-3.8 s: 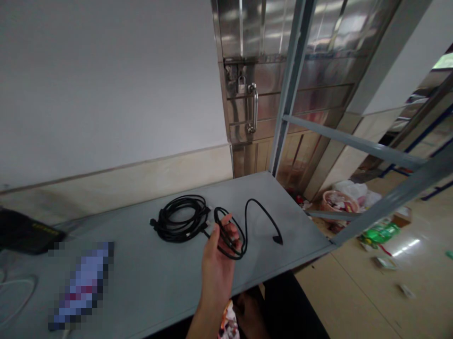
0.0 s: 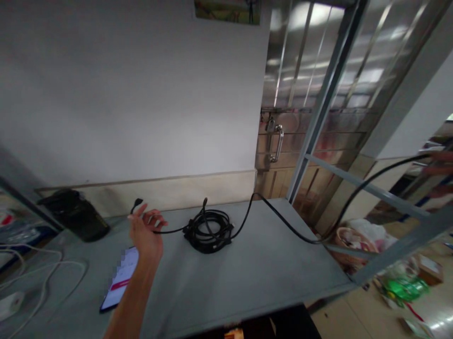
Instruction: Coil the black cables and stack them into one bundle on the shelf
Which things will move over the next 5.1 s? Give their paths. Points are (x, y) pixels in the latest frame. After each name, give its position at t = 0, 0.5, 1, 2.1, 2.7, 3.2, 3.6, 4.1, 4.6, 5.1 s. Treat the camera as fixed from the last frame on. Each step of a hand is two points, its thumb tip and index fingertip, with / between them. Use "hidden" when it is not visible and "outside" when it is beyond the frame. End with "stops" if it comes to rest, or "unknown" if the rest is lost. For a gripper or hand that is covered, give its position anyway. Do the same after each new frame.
bundle of coiled black cables: (209, 231) (209, 231) (209, 231) (219, 231) (219, 235) (219, 238) (218, 239) (216, 238) (215, 231) (216, 236)
black cable: (256, 196) (225, 206) (209, 210) hidden hidden hidden hidden hidden hidden hidden
left hand: (135, 212)/(150, 205) (191, 216)/(196, 214) (192, 227)/(187, 218) (203, 223)/(199, 221) (204, 231)/(204, 221) (206, 231)/(204, 220) (205, 233)/(205, 220) (204, 233)/(207, 223) (205, 228)/(200, 219) (203, 231)/(199, 218)

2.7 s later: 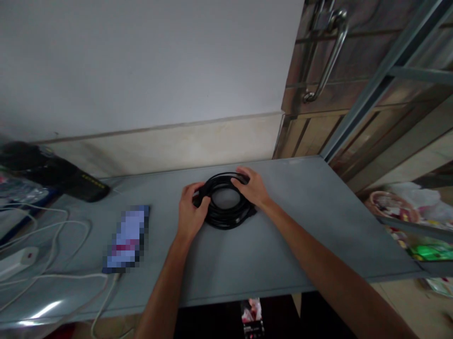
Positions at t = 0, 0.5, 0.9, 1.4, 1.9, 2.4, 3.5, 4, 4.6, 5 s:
bundle of coiled black cables: (226, 201) (226, 204) (225, 206) (222, 205) (221, 196) (222, 201) (224, 206) (224, 207) (227, 207) (238, 207)
left hand: (206, 197)/(206, 184) (209, 196)/(205, 183) (207, 198)/(207, 183) (206, 198)/(209, 186) (207, 193)/(200, 181) (205, 196)/(200, 180) (210, 198)/(205, 182) (212, 195)/(208, 182) (219, 194)/(223, 181) (227, 188)/(229, 182)
right hand: (233, 179)/(234, 170) (232, 182)/(230, 176) (231, 180)/(230, 177) (211, 220)/(221, 205) (209, 225)/(209, 214) (226, 180)/(229, 173) (231, 185)/(228, 175) (233, 188)/(228, 181) (231, 177)/(232, 177) (255, 160)/(268, 176)

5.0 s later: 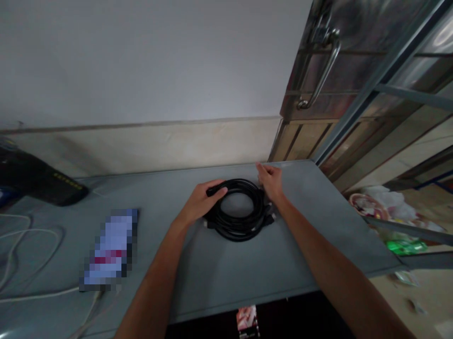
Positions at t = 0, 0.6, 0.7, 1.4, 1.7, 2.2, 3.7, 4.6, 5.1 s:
bundle of coiled black cables: (239, 209) (238, 209) (238, 209) (238, 209) (238, 209) (238, 209) (238, 209) (238, 209) (248, 203)
left hand: (228, 190)/(229, 184) (188, 170)/(180, 189) (190, 171)/(181, 189) (192, 174)/(181, 190) (192, 174)/(181, 190) (193, 174)/(183, 190) (192, 174)/(183, 190) (190, 174)/(181, 190) (186, 175)/(177, 192)
right hand: (256, 162)/(268, 178) (258, 165)/(271, 179) (260, 164)/(272, 179) (263, 169)/(277, 177) (263, 169)/(276, 177) (263, 169)/(276, 177) (264, 168)/(276, 177) (251, 175)/(267, 188) (234, 231)/(241, 219)

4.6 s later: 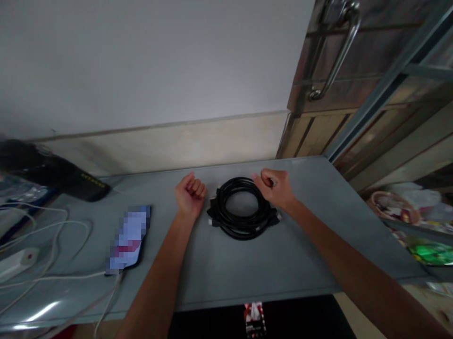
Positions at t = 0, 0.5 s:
bundle of coiled black cables: (242, 208) (252, 203)
right hand: (253, 176)/(270, 188) (238, 230)/(246, 218)

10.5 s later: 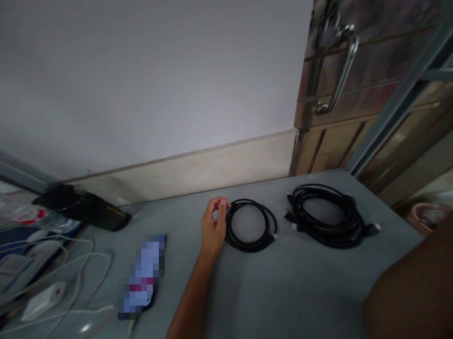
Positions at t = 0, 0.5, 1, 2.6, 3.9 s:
black cable: hidden hidden hidden (220, 153) (309, 108)
left hand: (225, 201)/(228, 204) (233, 205)/(232, 199) (234, 216)/(236, 202) (239, 219)/(226, 198) (187, 203)/(195, 204)

